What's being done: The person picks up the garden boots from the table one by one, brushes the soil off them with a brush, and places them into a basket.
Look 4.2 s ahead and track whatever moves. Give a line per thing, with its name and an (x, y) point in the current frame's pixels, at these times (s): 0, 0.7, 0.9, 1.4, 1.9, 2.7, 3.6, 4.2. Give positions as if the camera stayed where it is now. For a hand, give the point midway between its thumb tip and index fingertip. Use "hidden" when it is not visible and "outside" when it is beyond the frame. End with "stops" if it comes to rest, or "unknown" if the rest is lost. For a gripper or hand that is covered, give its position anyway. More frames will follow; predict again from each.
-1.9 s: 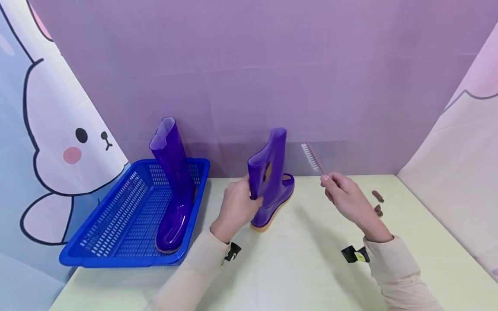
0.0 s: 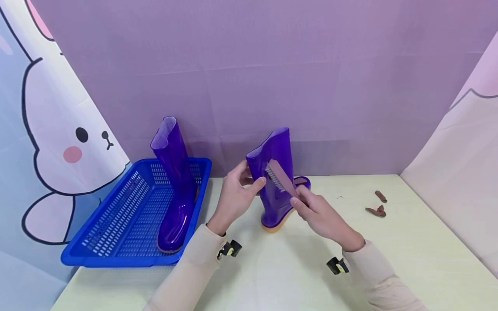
pink cleaning brush: (284, 181) (299, 174) (291, 175) (288, 179) (295, 179) (292, 180) (293, 175) (294, 181)
right hand: (293, 204) (303, 197) (299, 200) (298, 202) (307, 202) (302, 203) (303, 199) (306, 203)

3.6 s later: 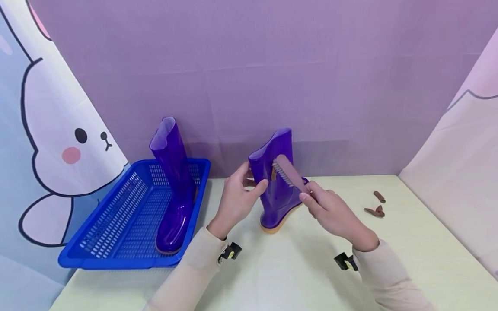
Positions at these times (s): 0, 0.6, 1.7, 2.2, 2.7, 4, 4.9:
pink cleaning brush: (292, 175) (293, 181) (296, 176) (295, 185) (303, 175) (304, 185) (319, 181)
long brown soil clump: (274, 172) (273, 170) (274, 170) (274, 171) (276, 171) (280, 175) (338, 217)
right hand: (302, 199) (305, 202) (305, 200) (308, 207) (315, 198) (318, 202) (330, 197)

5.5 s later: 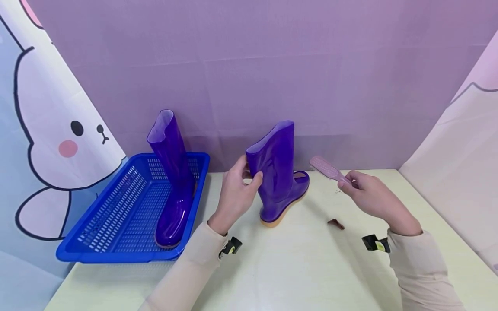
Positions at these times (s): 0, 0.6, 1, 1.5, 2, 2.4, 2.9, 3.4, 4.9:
pink cleaning brush: (331, 172) (328, 176) (326, 178) (320, 184) (321, 185) (317, 188) (318, 189) (328, 183) (318, 183)
small brown soil clump: (300, 175) (302, 179) (307, 190) (307, 190) (306, 187) (308, 188) (311, 189) (313, 190) hidden
left hand: (259, 167) (250, 164) (247, 161) (247, 170) (249, 171) (249, 170) stops
right hand: (340, 188) (339, 191) (335, 193) (328, 198) (329, 198) (324, 199) (325, 199) (335, 196) (325, 191)

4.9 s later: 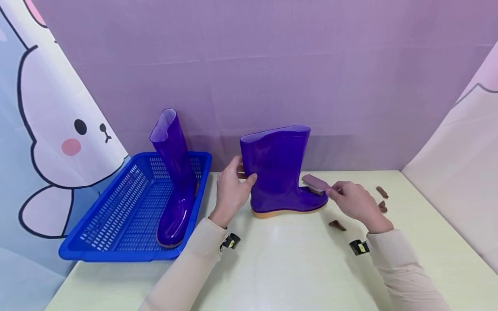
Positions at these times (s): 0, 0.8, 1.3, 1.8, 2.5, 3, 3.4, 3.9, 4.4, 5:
pink cleaning brush: (320, 185) (328, 186) (332, 186) (334, 183) (323, 188) (336, 188) (341, 188) (346, 183) (333, 191) (342, 190)
right hand: (327, 193) (335, 195) (340, 195) (341, 191) (331, 197) (343, 197) (350, 197) (353, 191) (343, 200) (352, 201)

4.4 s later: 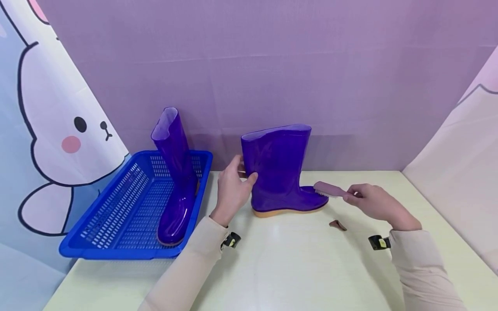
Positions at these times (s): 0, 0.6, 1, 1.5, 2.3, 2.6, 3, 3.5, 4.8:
pink cleaning brush: (334, 191) (343, 190) (345, 191) (348, 186) (331, 196) (336, 190) (340, 188) (336, 194) (357, 181)
small brown soil clump: (324, 191) (324, 193) (324, 193) hidden hidden hidden (322, 190) (319, 191) (337, 189)
right hand: (343, 199) (353, 201) (356, 201) (356, 195) (342, 205) (348, 199) (349, 197) (347, 203) (365, 192)

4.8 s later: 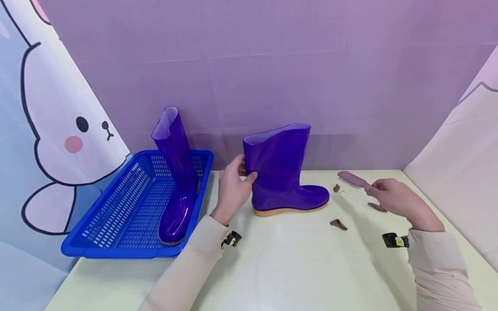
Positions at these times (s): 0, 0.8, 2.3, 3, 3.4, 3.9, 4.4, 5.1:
purple rubber boot: (279, 173) (273, 173) (279, 198) (284, 200) (286, 199) (279, 198) (283, 195) (283, 194)
pink cleaning brush: (357, 181) (357, 181) (354, 180) (356, 180) (356, 180) (358, 181) (357, 168) (308, 173)
left hand: (253, 167) (244, 160) (251, 163) (272, 172) (280, 186) (278, 190) (277, 182) (284, 181)
right hand: (365, 192) (364, 192) (361, 191) (363, 190) (363, 190) (364, 192) (363, 182) (311, 194)

